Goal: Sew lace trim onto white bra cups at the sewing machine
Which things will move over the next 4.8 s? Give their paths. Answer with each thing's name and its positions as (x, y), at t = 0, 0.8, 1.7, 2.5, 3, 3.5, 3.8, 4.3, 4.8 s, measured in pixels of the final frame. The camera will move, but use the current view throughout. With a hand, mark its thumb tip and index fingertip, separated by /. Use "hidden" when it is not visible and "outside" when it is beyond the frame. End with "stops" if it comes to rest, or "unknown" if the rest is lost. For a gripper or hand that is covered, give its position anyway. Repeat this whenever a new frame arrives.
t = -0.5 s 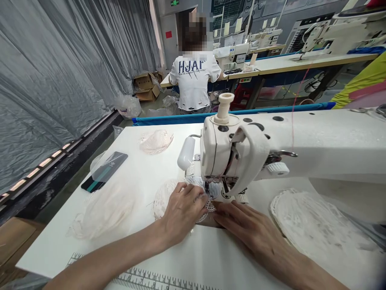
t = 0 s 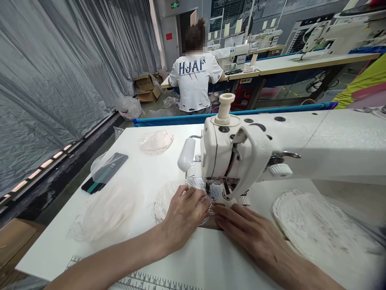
white lace bra cup: (180, 202) (180, 215) (180, 201) (185, 185) (184, 185) (183, 184) (184, 178) (180, 178) (215, 249)
left hand: (206, 206)/(209, 203) (213, 228)/(214, 223) (206, 207)/(206, 203) (209, 197)/(201, 197) (206, 202)/(211, 203) (204, 201)/(210, 204) (200, 191)/(206, 195) (189, 209)/(193, 188) outside
right hand: (228, 225)/(217, 225) (220, 210)/(204, 196) (230, 222)/(213, 217) (233, 217)/(211, 208) (232, 220)/(212, 211) (230, 220)/(210, 210) (232, 218)/(210, 208) (225, 232)/(208, 227) (315, 235)/(312, 239)

